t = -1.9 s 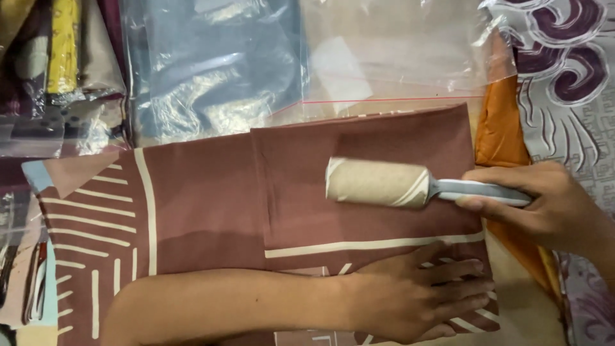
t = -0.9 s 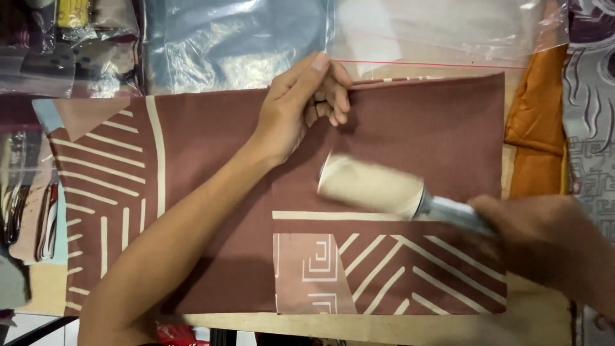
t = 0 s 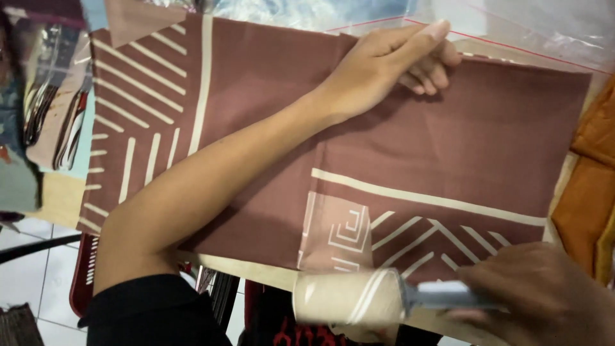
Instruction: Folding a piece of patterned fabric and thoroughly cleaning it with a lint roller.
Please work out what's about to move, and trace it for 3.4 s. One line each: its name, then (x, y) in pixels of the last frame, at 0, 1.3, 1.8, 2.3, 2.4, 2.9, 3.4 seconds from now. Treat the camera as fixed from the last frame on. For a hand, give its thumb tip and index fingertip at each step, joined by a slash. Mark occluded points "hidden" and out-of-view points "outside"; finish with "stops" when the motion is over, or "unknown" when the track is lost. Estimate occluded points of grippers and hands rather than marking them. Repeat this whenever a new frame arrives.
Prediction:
lint roller with gray and white handle: (384, 297) (407, 107) (446, 105) (461, 100) (479, 73) (476, 183) (510, 224)
left hand: (442, 24)/(457, 67) (372, 278)/(415, 254) (369, 275)/(415, 253) (369, 278)/(417, 254) (370, 278)/(417, 254) (360, 121)/(366, 118) (361, 129)/(373, 105)
right hand: (453, 310)/(458, 280) (465, 129)/(480, 129) (504, 129)/(511, 120) (510, 143)/(521, 132) (521, 131)/(535, 122) (536, 222)/(533, 213) (587, 250)/(571, 239)

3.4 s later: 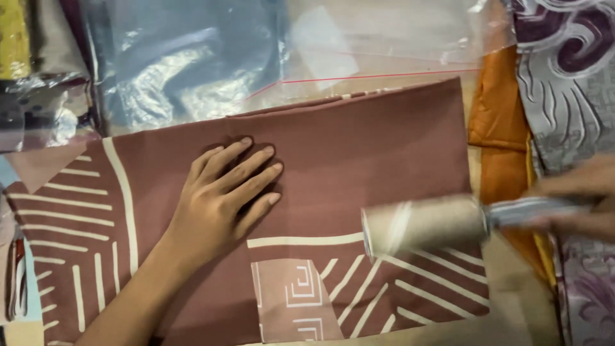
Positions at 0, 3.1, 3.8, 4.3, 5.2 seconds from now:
lint roller with gray and white handle: (461, 219) (531, 176) (524, 74) (446, 226) (489, 230)
left hand: (276, 191)/(278, 168) (393, 320)/(420, 253) outside/(430, 311) (327, 198)/(343, 170) (338, 194)/(347, 153)
right hand: (531, 228)/(518, 218) (610, 184)/(598, 161) (576, 110)/(573, 112) (526, 225)/(514, 230) (566, 221)/(543, 216)

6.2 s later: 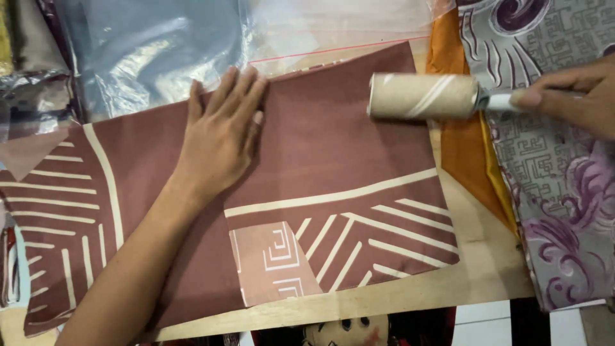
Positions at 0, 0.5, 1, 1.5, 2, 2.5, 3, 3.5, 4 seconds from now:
lint roller with gray and white handle: (459, 97) (457, 54) (416, 54) (404, 73) (392, 79) (296, 119) (379, 119) (406, 208) (330, 277)
left hand: (259, 115)/(264, 78) (216, 95)/(200, 95) (202, 128)/(180, 86) (222, 211)/(218, 165) (292, 294)/(289, 231) (297, 319)/(310, 264) (274, 266)/(285, 216) (246, 145)/(240, 104) (262, 145)/(255, 102)
right hand: (516, 97)/(518, 103) (493, 100)/(508, 98) (424, 144)/(448, 129) (424, 146)/(462, 138) (422, 139)/(447, 131) (337, 143)/(366, 127) (431, 154)/(432, 150) (455, 230)/(454, 218) (382, 284)/(374, 248)

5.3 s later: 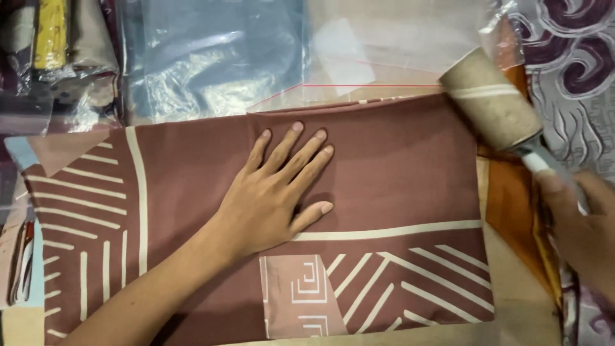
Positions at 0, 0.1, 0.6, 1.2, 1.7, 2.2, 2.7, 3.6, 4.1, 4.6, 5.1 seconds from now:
lint roller with gray and white handle: (511, 125) (496, 150) (524, 161) (550, 183) (582, 180) (577, 174) (579, 156) outside outside outside (561, 265)
brown fabric with cream line pattern: (261, 225) (261, 225) (261, 225) (272, 220) (315, 197) (318, 195) (315, 193) (336, 188) stops
left hand: (330, 203)/(330, 150) (331, 203)/(332, 148) (368, 179)/(364, 151) (477, 97)/(473, 99) (572, 58)/(589, 39) (588, 25)/(576, 32) (562, 16)/(544, 22) (579, 44)/(592, 39) (544, 81)/(580, 42) (535, 315)/(593, 277) outside/(533, 301)
right hand: (547, 177)/(556, 207) (546, 198)/(538, 218) (514, 243)/(516, 247) (503, 276)/(516, 260) (514, 266)/(532, 257) (515, 262)/(526, 244) (514, 251)/(526, 226) (571, 278)/outside (599, 280)/(614, 276) outside outside/(592, 335)

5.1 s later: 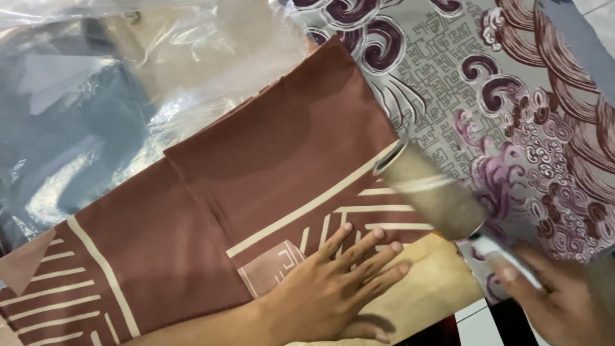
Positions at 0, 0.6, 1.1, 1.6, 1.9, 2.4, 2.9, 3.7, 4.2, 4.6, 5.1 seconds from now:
lint roller with gray and white handle: (452, 211) (411, 191) (401, 169) (403, 179) (366, 255) (393, 246) (418, 176) (395, 92) (409, 119) (419, 158) (439, 175)
left hand: (390, 339)/(409, 265) (378, 345)/(408, 280) (275, 229)/(277, 190) (267, 308)/(243, 201) (279, 326)/(248, 214) (279, 328)/(247, 215) (274, 341)/(243, 217) (298, 179)/(269, 114) stops
right hand: (506, 270)/(498, 261) (458, 243)/(459, 227) (451, 223)/(454, 205) (444, 238)/(449, 222) (428, 286)/(419, 263) (451, 266)/(442, 251) (475, 192)/(485, 199) (443, 125)/(452, 138) (465, 121)/(469, 145) (469, 137)/(471, 158) (496, 155)/(483, 158)

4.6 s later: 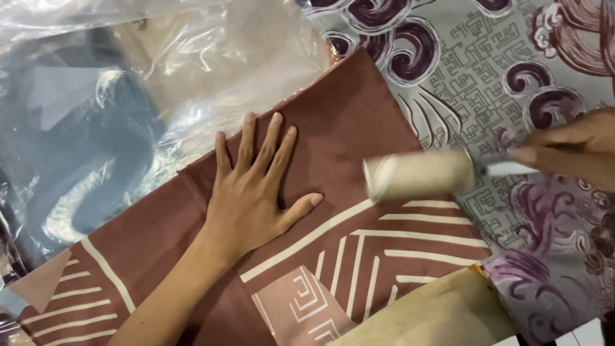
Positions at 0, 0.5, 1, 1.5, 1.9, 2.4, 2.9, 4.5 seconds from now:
lint roller with gray and white handle: (452, 171) (469, 184) (474, 214) (491, 229) (478, 141) (461, 60) (448, 38) hidden
left hand: (320, 198)/(293, 129) (320, 198)/(295, 129) (319, 199)/(293, 128) (377, 292)/(377, 225) (385, 318)/(384, 232) (380, 327)/(387, 237) (376, 331)/(383, 239) (315, 240)/(280, 167)
right hand: (512, 152)/(512, 174) (539, 166)/(522, 167) (539, 192)/(517, 192) (549, 193)/(530, 187) (556, 123)/(549, 131) (533, 71)/(534, 101) (512, 67)/(509, 81) unknown

